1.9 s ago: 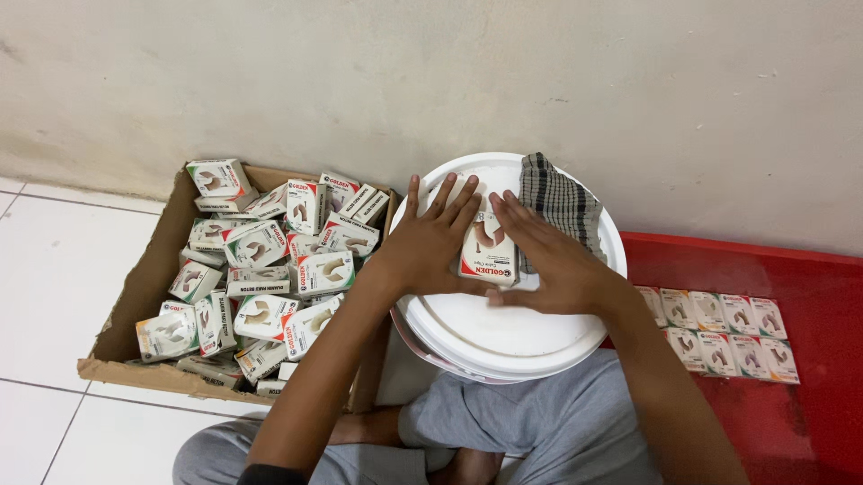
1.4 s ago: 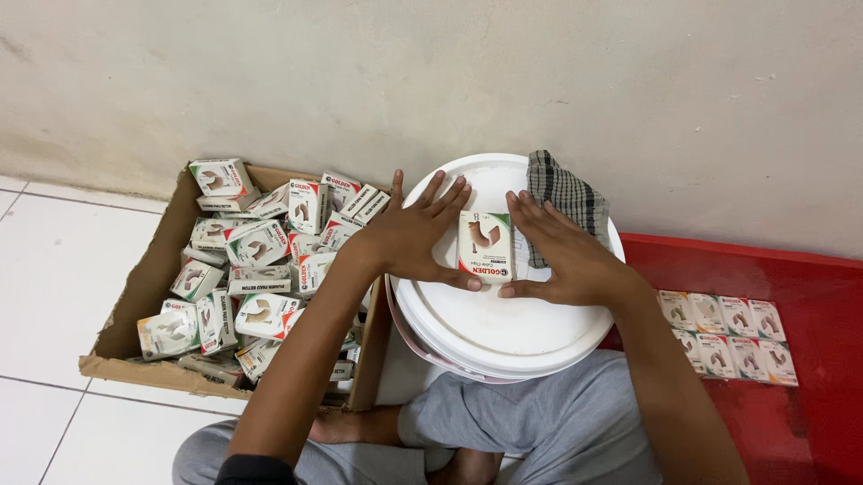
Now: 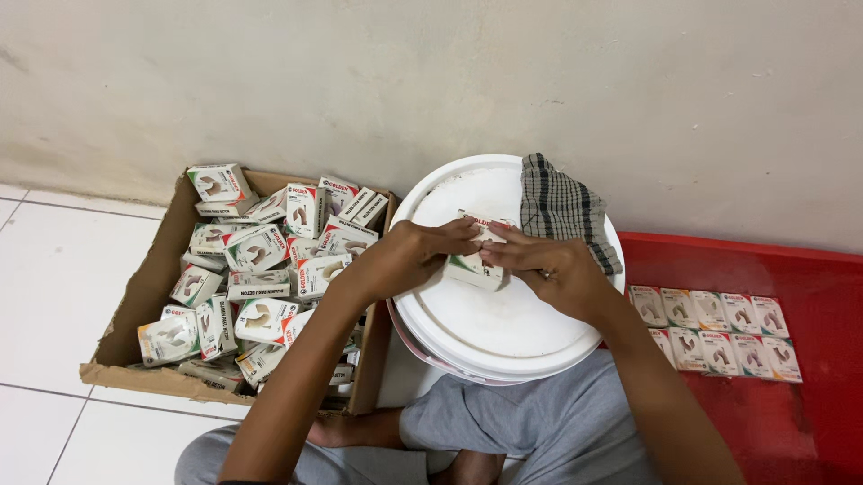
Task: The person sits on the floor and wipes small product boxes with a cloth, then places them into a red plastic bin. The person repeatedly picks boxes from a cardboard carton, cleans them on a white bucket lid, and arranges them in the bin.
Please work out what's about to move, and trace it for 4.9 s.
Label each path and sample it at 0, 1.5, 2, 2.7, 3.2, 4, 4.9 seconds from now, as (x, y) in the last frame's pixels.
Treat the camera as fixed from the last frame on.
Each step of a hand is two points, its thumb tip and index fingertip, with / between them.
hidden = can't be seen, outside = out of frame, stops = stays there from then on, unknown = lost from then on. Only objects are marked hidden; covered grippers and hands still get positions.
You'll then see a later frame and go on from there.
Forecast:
grey checkered cloth: (564, 210) (522, 217) (517, 217) (521, 212) (523, 211) (498, 235) (518, 219)
left hand: (445, 261)/(483, 243) (495, 302)/(477, 194) (493, 302)/(469, 196) (497, 298)/(470, 198) (502, 302)/(470, 202) (488, 302)/(469, 199) (499, 300)/(470, 203)
right hand: (510, 267)/(485, 259) (483, 302)/(481, 231) (482, 306)/(477, 240) (481, 307)/(482, 225) (479, 323)/(483, 222) (482, 361)/(463, 264) (480, 324)/(476, 239)

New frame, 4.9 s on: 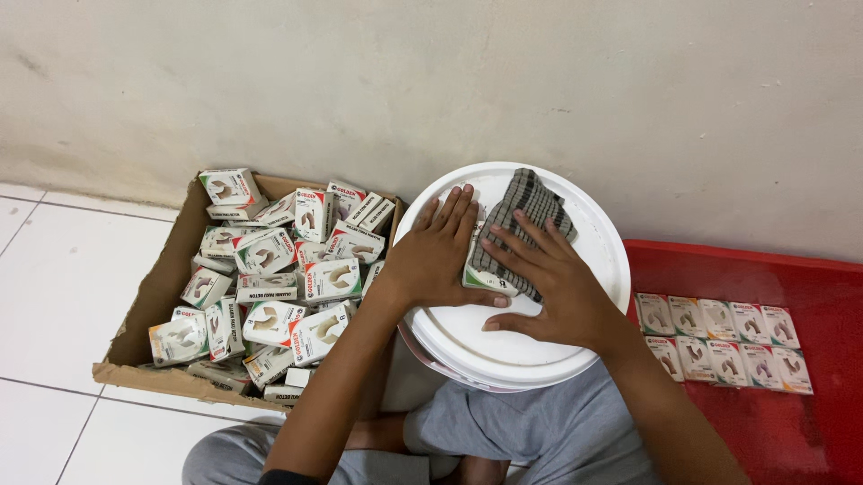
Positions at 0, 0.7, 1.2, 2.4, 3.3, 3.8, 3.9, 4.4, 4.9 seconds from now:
small white Golden cable clips box: (488, 267) (480, 260) (475, 256) (473, 261) (485, 258) (647, 254) (697, 264) outside (835, 379)
grey checkered cloth: (523, 226) (507, 245) (513, 241) (560, 225) (562, 235) stops
left hand: (503, 306)/(476, 209) (471, 292)/(474, 206) (492, 307)/(477, 209) (483, 317)/(453, 204) (488, 306)/(452, 212) (634, 310)/(602, 187) (681, 323)/(647, 193) (824, 374)/(815, 262) (814, 419)/(801, 330)
right hand: (485, 330)/(482, 245) (485, 341)/(471, 275) (486, 338)/(477, 267) (528, 292)/(533, 229) (474, 304)/(511, 227) (622, 312)/(685, 212) (668, 320)/(741, 224) (838, 380)/outside (802, 417)/outside

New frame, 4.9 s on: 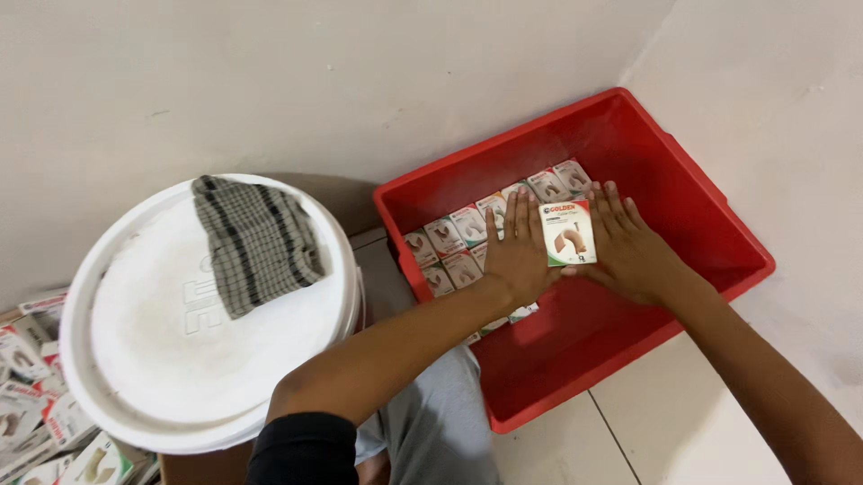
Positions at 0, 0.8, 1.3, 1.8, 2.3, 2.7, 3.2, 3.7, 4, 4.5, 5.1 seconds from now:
small white Golden cable clips box: (568, 233) (560, 259) (563, 274) (550, 276) (532, 289) stops
small white Golden cable clips box: (19, 353) (19, 353) (19, 353) (19, 353) (19, 353) (19, 353) (19, 353) (19, 353) (19, 353) (15, 357) outside
left hand: (571, 274)/(534, 201) (530, 275)/(531, 232) (549, 305)/(551, 242) (542, 302)/(537, 242) (546, 302)/(540, 230) (515, 296)/(492, 206) outside outside outside (30, 396)/outside outside
right hand: (563, 277)/(589, 201) (561, 289)/(567, 232) (564, 302)/(567, 254) (558, 300)/(555, 258) (564, 288)/(581, 243) (504, 254)/(531, 197) outside outside outside (18, 410)/outside outside

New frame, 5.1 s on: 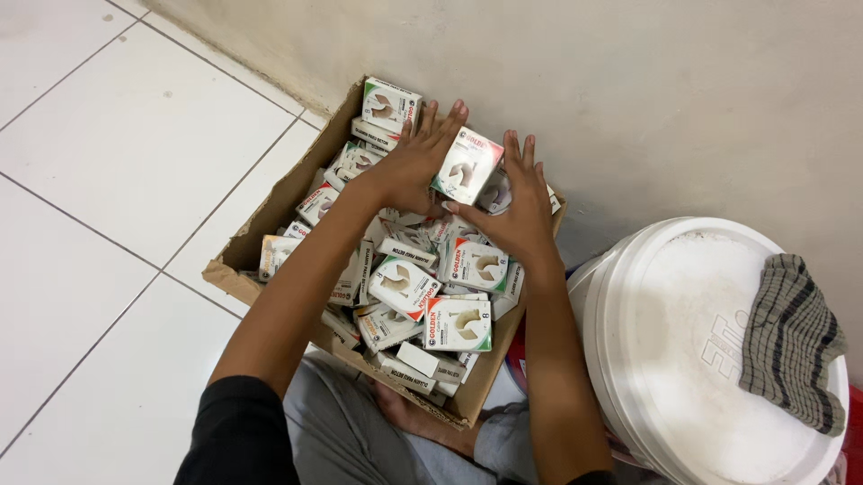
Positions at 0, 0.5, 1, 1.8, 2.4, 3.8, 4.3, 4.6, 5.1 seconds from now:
grey checkered cloth: (792, 342) (792, 342) (792, 342) (790, 338) (860, 349) outside outside outside outside
small white Golden cable clips box: (468, 167) (555, 248) (725, 358) (704, 357) (718, 360) hidden (722, 352) stops
left hand: (441, 216)/(464, 111) (548, 309)/(570, 140) (709, 413)/(749, 298) (754, 429)/(762, 296) (759, 428)/(760, 295) (713, 402)/(741, 290) (753, 429)/(741, 300) (738, 422)/(756, 283) (741, 423)/(760, 276)
right hand: (447, 212)/(506, 135) (514, 330)/(684, 213) (728, 421)/(795, 353) (753, 401)/(749, 361) (797, 390)/(778, 339) (724, 483)/(754, 392) (801, 387)/(780, 341) (823, 446)/(818, 366) (751, 418)/(786, 317)

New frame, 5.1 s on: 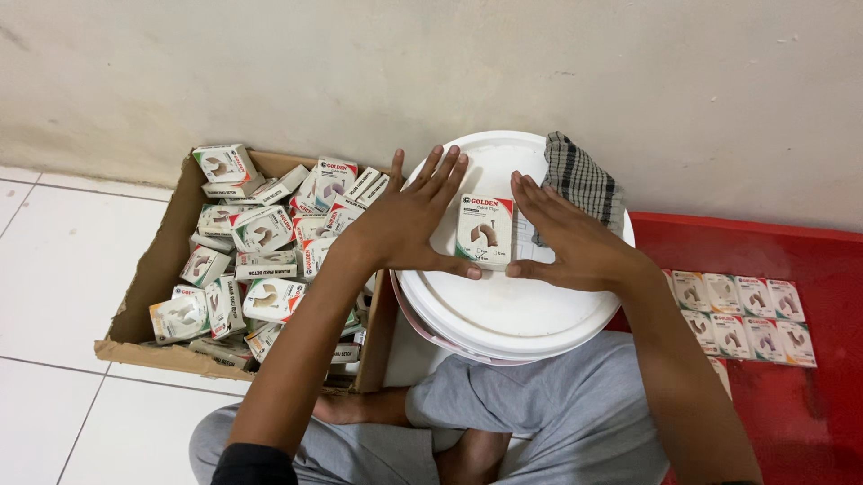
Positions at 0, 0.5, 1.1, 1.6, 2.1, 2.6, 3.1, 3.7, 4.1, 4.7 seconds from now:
grey checkered cloth: (583, 189) (583, 189) (583, 189) (583, 189) (583, 189) (563, 194) (532, 161) (521, 162) stops
small white Golden cable clips box: (485, 230) (483, 211) (483, 229) (484, 243) (475, 231) (475, 235) (497, 231) stops
left hand: (483, 282)/(467, 163) (486, 258)/(465, 146) (459, 231)/(468, 191) (496, 228)/(459, 231) (478, 268)/(447, 196) (488, 283)/(464, 179) (516, 273)/(486, 178) (512, 271)/(479, 175) (511, 273)/(477, 173) (509, 270)/(481, 168)
right hand: (501, 275)/(510, 185) (489, 258)/(512, 156) (527, 233)/(502, 197) (501, 249)/(498, 252) (485, 273)/(499, 209) (551, 249)/(546, 212) (509, 228)/(502, 185) (504, 235)/(493, 195) (503, 235)/(493, 195) (487, 276)/(491, 195)

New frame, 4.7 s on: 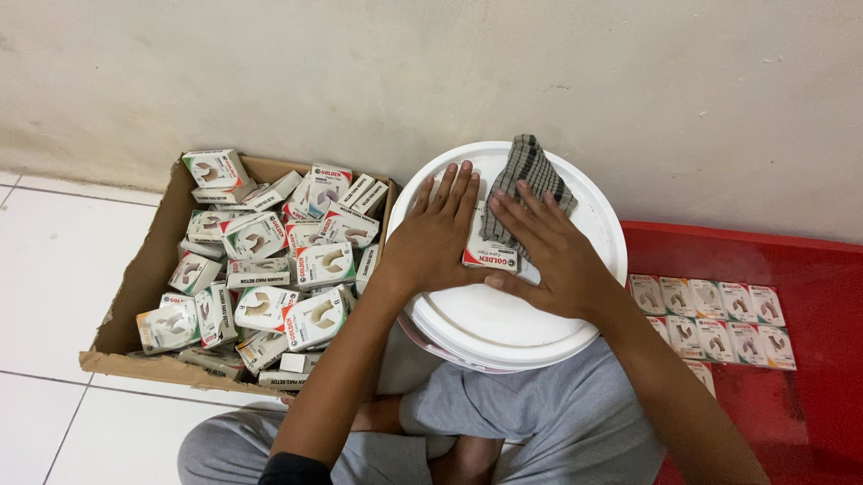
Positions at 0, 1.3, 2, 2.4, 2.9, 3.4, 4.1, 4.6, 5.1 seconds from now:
grey checkered cloth: (527, 190) (510, 211) (515, 213) (531, 203) (540, 196) (540, 181) (521, 208) stops
small white Golden cable clips box: (491, 244) (471, 253) (483, 252) (491, 251) (495, 247) (495, 242) hidden hidden hidden
right hand: (484, 287)/(489, 206) (479, 324)/(474, 231) (489, 320)/(477, 244) (487, 320)/(485, 226) (486, 315)/(489, 219) (483, 300)/(491, 207) (484, 313)/(480, 240) (484, 323)/(477, 240) (486, 323)/(477, 240)

